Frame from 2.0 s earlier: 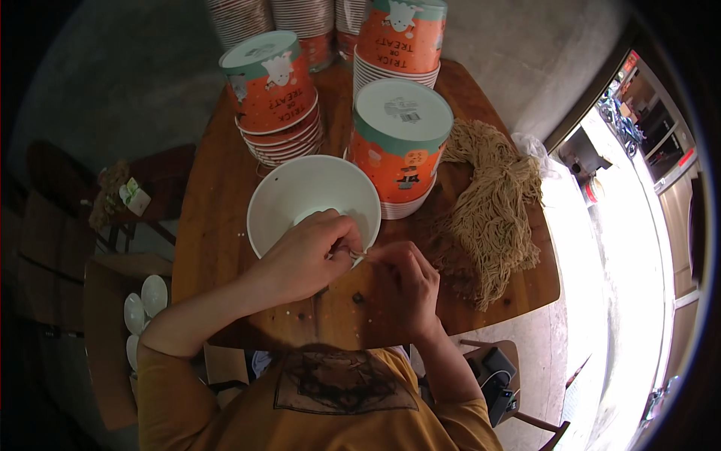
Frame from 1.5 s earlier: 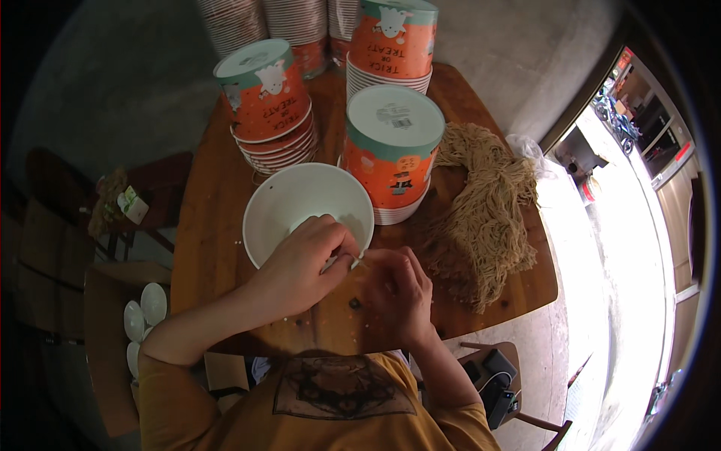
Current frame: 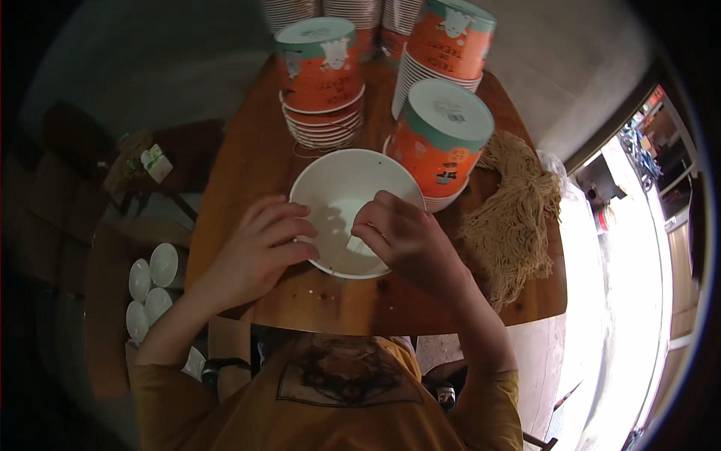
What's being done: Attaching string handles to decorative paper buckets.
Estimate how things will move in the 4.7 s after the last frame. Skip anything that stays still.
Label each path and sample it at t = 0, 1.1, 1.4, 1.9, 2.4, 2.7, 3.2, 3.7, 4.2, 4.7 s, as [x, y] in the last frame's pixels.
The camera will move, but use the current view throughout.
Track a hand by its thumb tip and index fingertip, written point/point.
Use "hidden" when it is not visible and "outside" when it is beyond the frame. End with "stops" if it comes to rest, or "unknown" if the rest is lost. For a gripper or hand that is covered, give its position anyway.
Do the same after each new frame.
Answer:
orange Halloween paper bucket: [351, 214] [338, 210] [341, 207] [338, 196] [338, 196] [344, 186] [342, 184] [326, 188] stops
piece of tan twine: hidden [324, 238] [319, 229] [373, 187] [389, 187] [381, 186] [389, 198] [343, 201] [324, 191] [323, 189]
left hand: [296, 262]/[312, 250] [304, 273]/[313, 258] [291, 263]/[301, 251] [295, 203]/[306, 186] [366, 253]/[369, 253] [363, 228]/[360, 224] [378, 219]/[374, 207] [326, 248]/[344, 208] [327, 246]/[344, 211] [335, 221]/[346, 215]
right hand: [364, 232]/[367, 227] [349, 217]/[353, 209] [352, 213]/[354, 208] [460, 164]/[449, 159] [448, 168]/[432, 159] [432, 190]/[439, 174] [402, 228]/[409, 222] [366, 241]/[372, 231] [353, 238]/[361, 231] [354, 233]/[362, 230]

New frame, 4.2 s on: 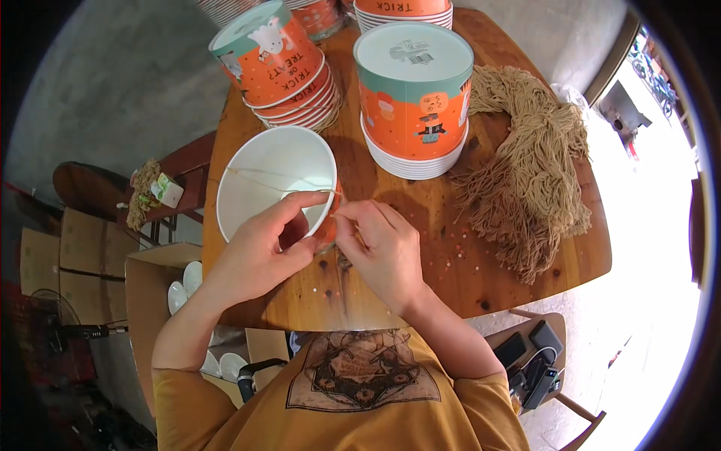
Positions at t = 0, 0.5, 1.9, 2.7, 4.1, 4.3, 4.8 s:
orange Halloween paper bucket: [279, 187] [282, 188] [267, 184] [270, 182] [279, 182] [281, 179] [288, 170]
piece of tan twine: [295, 185] [294, 183] [318, 179] [321, 173] [353, 205] [352, 205] [346, 207]
left hand: [311, 243]/[323, 200] [313, 215]/[327, 204] [325, 200]/[330, 178] [356, 207]/[360, 208] [345, 215]/[352, 195] [344, 218]/[356, 184] [336, 217]/[356, 168]
right hand: [341, 228]/[346, 219] [342, 222]/[348, 218] [338, 196]/[340, 194] [348, 169]/[340, 163] [366, 216]/[374, 196] [360, 215]/[368, 203] [356, 218]/[365, 209]

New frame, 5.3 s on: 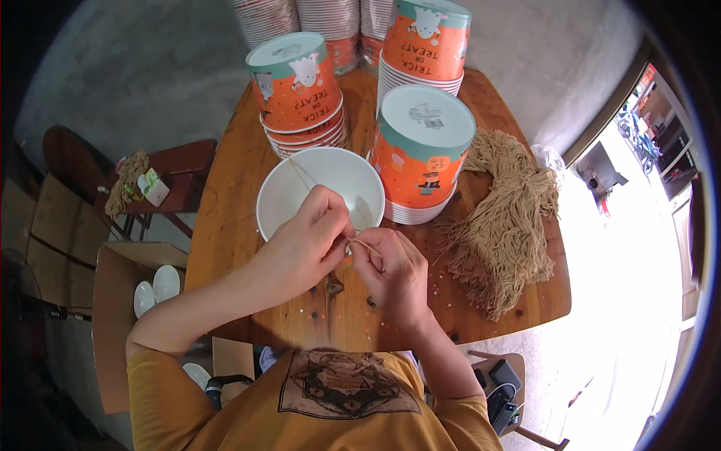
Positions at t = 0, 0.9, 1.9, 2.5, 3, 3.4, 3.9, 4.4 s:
piece of tan twine: [351, 239] [352, 239] [362, 237] [366, 239] [371, 241] [372, 239] [379, 243] [382, 245]
left hand: [342, 246]/[344, 233] [342, 242]/[348, 207] [359, 244]/[364, 208] [354, 245]/[360, 224] [358, 243]/[354, 236] [360, 243]/[351, 239] [372, 252]/[363, 243] [370, 248]/[367, 242]
right hand: [354, 250]/[364, 242] [359, 248]/[368, 243] [374, 247]/[375, 238] [378, 247]/[382, 238] [372, 254]/[381, 234] [378, 250]/[385, 239] [383, 254]/[394, 240] [385, 255]/[394, 247]

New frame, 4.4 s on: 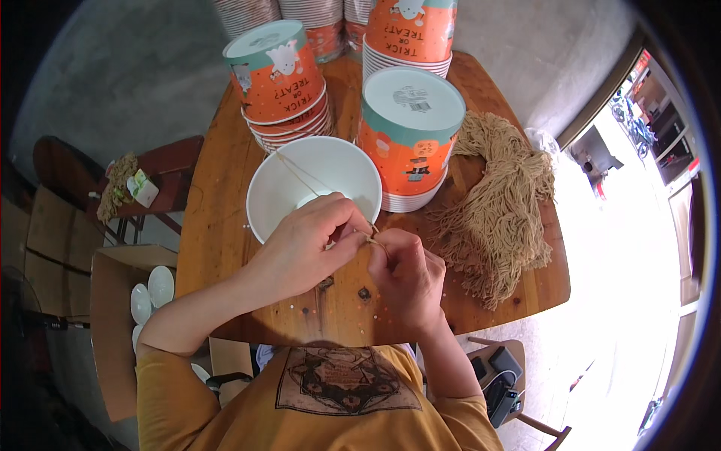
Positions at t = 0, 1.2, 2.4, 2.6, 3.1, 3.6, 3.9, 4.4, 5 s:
orange Halloween paper bucket: [313, 189] [304, 203] [314, 227] [314, 230] [308, 233] [249, 256] [207, 43] [258, 49] [269, 74]
piece of tan twine: [370, 236] [325, 205] [351, 181] [358, 176] [344, 181] [233, 289] hidden hidden hidden
left hand: [357, 240]/[353, 233] [323, 258]/[319, 247] [302, 255]/[293, 248] [295, 270]/[287, 265] [315, 305]/[299, 292] [217, 226]/[219, 218] [83, 123]/[90, 106] [232, 130]/[222, 114] [269, 112]/[236, 87]
right hand: [373, 247]/[382, 237] [388, 271]/[385, 245] [319, 221]/[325, 216] [328, 218]/[336, 213] [324, 226]/[332, 224] [311, 249]/[319, 226] [276, 57]/[279, 76] [316, 67]/[311, 78] [366, 130]/[378, 99]

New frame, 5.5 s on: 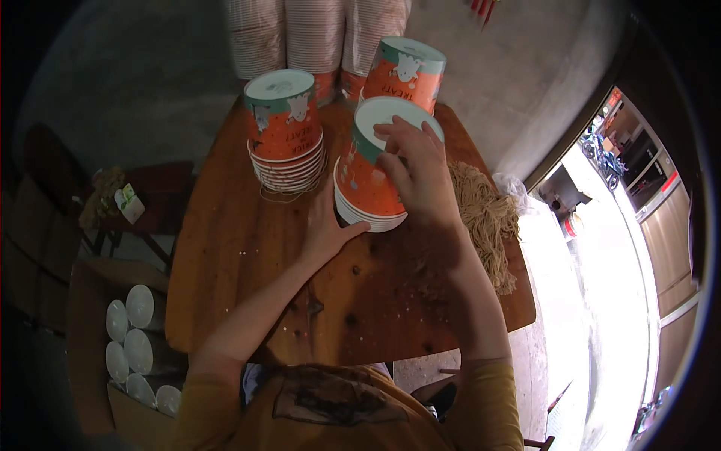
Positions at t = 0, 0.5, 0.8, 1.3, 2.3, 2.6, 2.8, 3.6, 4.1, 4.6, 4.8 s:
orange Halloween paper bucket: [385, 158] [400, 102] [378, 108] [291, 222] [306, 226] [317, 231] [315, 233] [315, 233] [315, 233] [298, 229] [292, 222]
piece of tan twine: hidden hidden hidden hidden [398, 266] [397, 282] [389, 294] [383, 307] [387, 306] [396, 298] [396, 296]
left hand: [367, 225]/[331, 174] [339, 201]/[321, 157] [279, 142]/[279, 103] [260, 254]/[263, 239] [297, 272]/[307, 245] [294, 293]/[325, 267] [312, 330]/[320, 307] [311, 330]/[302, 320] [280, 312]/[282, 305] [266, 258]/[279, 253] [253, 261]/[269, 255]
right hand: [385, 154]/[383, 134] [438, 115]/[444, 100] [494, 200]/[504, 169] [422, 268]/[419, 257] [330, 298]/[327, 293] [320, 296]/[314, 306] [316, 312]/[314, 323] [316, 326]/[313, 329] [319, 319]/[319, 317] [329, 271]/[328, 269] [331, 269]/[327, 266]

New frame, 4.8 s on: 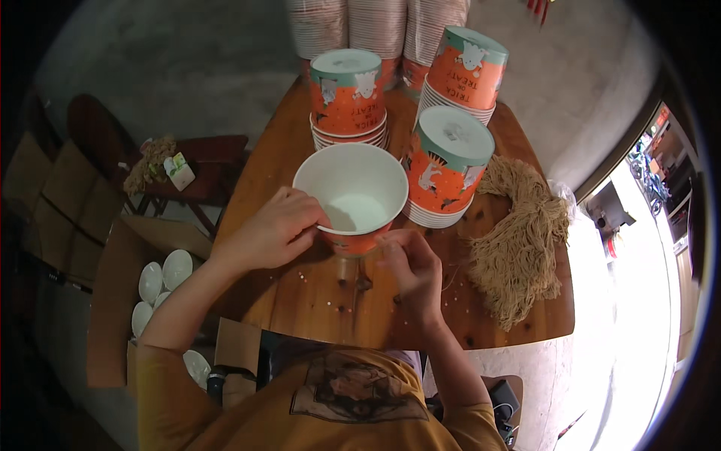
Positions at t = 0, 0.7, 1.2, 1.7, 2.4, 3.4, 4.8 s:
orange Halloween paper bucket: [351, 196] [348, 214] [345, 213] [347, 208] [340, 208] [341, 204] [369, 226]
piece of tan twine: [447, 282] [445, 276] [435, 273] [437, 271] [432, 270] [434, 271] [459, 264]
left hand: [307, 230]/[325, 225] [311, 221]/[332, 208] [295, 215]/[317, 204] [299, 203]/[326, 189] [291, 200]/[326, 187] [302, 192]/[336, 169] [369, 218]/[374, 211]
right hand: [386, 247]/[382, 244] [376, 254]/[379, 248] [361, 258]/[362, 254] [366, 246]/[372, 242] [361, 243]/[364, 240] [364, 240]/[370, 235] [394, 248]/[398, 241]

